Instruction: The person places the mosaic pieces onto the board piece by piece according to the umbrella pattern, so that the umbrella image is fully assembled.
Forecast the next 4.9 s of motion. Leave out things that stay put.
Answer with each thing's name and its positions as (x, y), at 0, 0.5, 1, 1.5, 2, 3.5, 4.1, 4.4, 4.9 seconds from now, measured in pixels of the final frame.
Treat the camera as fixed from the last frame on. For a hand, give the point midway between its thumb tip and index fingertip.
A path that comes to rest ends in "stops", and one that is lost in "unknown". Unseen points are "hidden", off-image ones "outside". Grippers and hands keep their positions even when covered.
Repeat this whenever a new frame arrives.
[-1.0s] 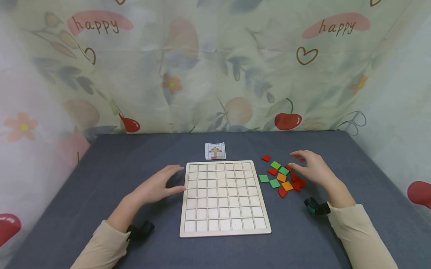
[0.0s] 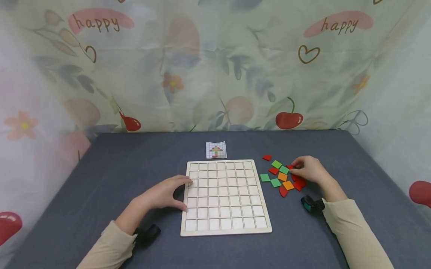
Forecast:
red triangle tile: (290, 167) (282, 163) (263, 166) (243, 169) (230, 171) (222, 174) stops
right hand: (288, 168) (280, 164) (263, 165) (243, 167) (230, 168) (224, 171) (260, 156) (266, 156) (265, 157)

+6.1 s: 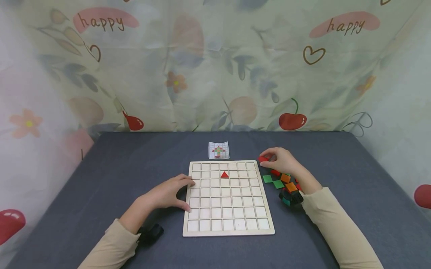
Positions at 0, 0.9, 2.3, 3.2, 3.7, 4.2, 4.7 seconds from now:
red quarter-circle tile: (263, 159) (240, 174) (233, 181) stops
right hand: (259, 161) (239, 176) (232, 181) (267, 166) (272, 171) stops

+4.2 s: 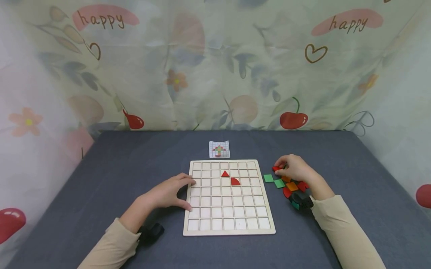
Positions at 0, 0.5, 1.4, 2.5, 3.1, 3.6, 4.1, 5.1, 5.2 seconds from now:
red quarter-circle tile: (275, 169) (274, 167) (262, 173) (245, 187) (245, 188) stops
right hand: (273, 169) (270, 168) (258, 173) (241, 188) (241, 189) (242, 189) (247, 183) (278, 165) (278, 165)

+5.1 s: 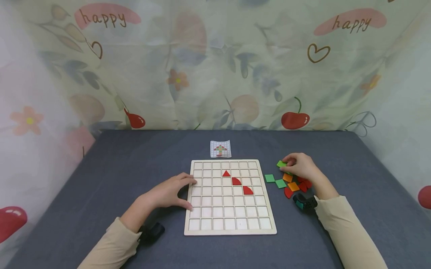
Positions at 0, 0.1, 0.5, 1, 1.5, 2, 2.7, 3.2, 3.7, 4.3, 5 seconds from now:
lime green square tile: (281, 164) (281, 164) (281, 165) (276, 163) (268, 165) (258, 171) (248, 182) (242, 188) (239, 190) stops
right hand: (279, 165) (279, 165) (280, 165) (274, 164) (267, 166) (258, 171) (249, 182) (242, 188) (239, 189) (237, 189) (263, 170)

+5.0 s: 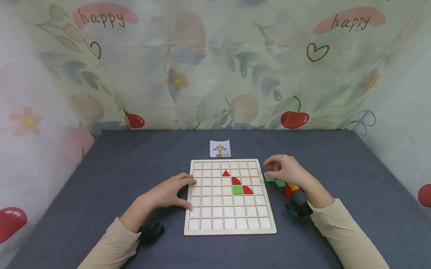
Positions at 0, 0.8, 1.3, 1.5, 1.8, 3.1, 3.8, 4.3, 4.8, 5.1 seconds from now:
green square tile: (269, 179) (269, 177) (270, 172) (268, 171) (266, 171) (237, 178) (228, 180) stops
right hand: (262, 170) (268, 177) (269, 172) (268, 171) (265, 171) (237, 177) (228, 180) (226, 181) (228, 178) (245, 170)

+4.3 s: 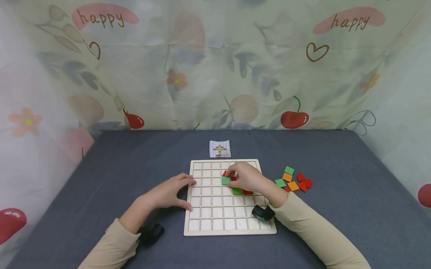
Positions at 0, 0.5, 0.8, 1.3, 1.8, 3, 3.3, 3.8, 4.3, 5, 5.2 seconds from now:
orange square tile: (288, 177) (288, 177) (287, 177) (287, 177) (287, 177) (270, 172) (260, 176) (245, 181) (235, 184) (228, 188) (227, 189)
right hand: (225, 181) (228, 178) (245, 170) (273, 171) (281, 176) (264, 170) (257, 176) (242, 182) (232, 184) (227, 188) (227, 188)

